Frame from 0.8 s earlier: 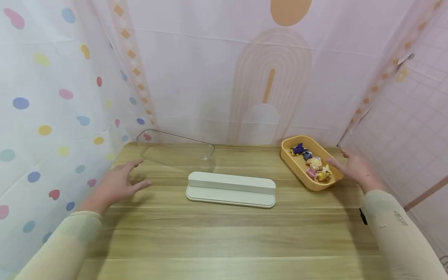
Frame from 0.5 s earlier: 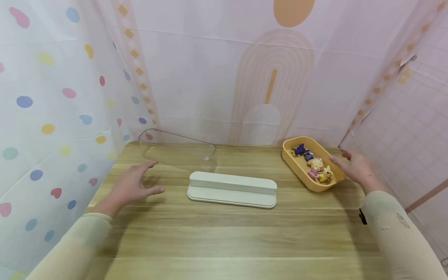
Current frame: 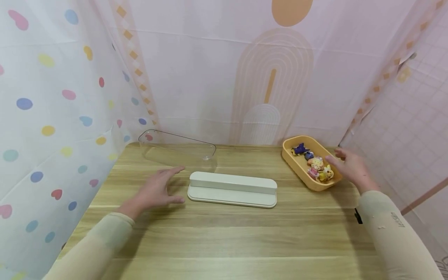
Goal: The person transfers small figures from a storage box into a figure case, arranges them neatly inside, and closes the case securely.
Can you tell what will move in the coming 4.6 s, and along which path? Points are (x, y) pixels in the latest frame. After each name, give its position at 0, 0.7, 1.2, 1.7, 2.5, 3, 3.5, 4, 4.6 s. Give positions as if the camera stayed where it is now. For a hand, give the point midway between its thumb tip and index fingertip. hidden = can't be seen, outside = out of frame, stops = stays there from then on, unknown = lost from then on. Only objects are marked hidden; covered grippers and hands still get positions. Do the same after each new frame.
left hand: (175, 183) (188, 186) stops
right hand: (318, 152) (304, 160) (302, 164) (299, 167) (298, 175) (296, 171) (300, 174) (294, 165) (296, 168)

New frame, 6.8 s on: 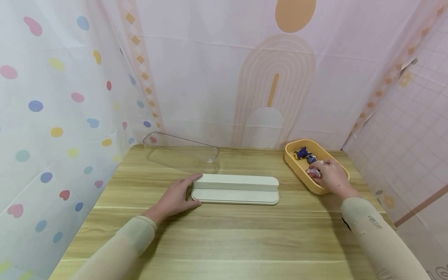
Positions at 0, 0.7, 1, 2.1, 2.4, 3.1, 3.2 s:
pink and white figure: (314, 173) (315, 171) (317, 167) (304, 158) (292, 161) (258, 166) (253, 168)
right hand: (299, 173) (301, 170) (303, 168) (292, 158) (280, 161) (246, 166) (242, 167)

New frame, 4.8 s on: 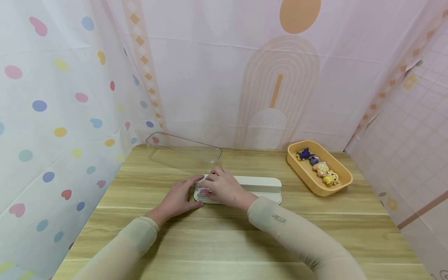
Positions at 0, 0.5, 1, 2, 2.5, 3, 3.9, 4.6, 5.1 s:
white stepped display case base: (248, 187) (248, 188) (248, 188) (238, 190) stops
yellow and white figure: (330, 179) (330, 179) (330, 179) (330, 179) (330, 179) hidden hidden (318, 170) (316, 164)
right hand: (191, 189) (191, 189) (192, 190) (303, 148) (309, 171) (312, 181) (304, 177) (302, 174) (301, 162)

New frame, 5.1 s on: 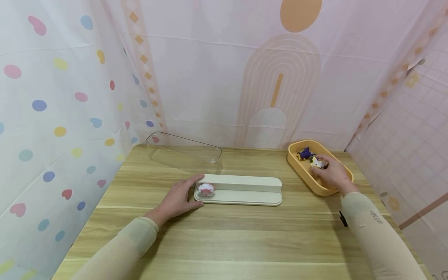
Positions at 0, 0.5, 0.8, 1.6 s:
yellow and white figure: (317, 163) (319, 157) (312, 156) (275, 163)
right hand: (301, 162) (302, 154) (297, 154) (263, 162)

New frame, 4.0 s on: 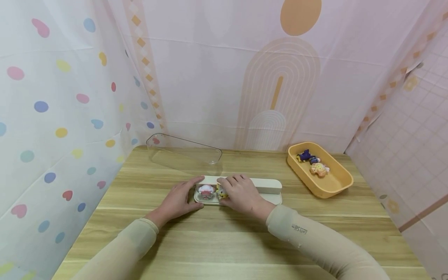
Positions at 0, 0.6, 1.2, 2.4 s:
white stepped display case base: (252, 189) (237, 190) hidden (238, 191)
right hand: (209, 190) (227, 181) (251, 168) (309, 149)

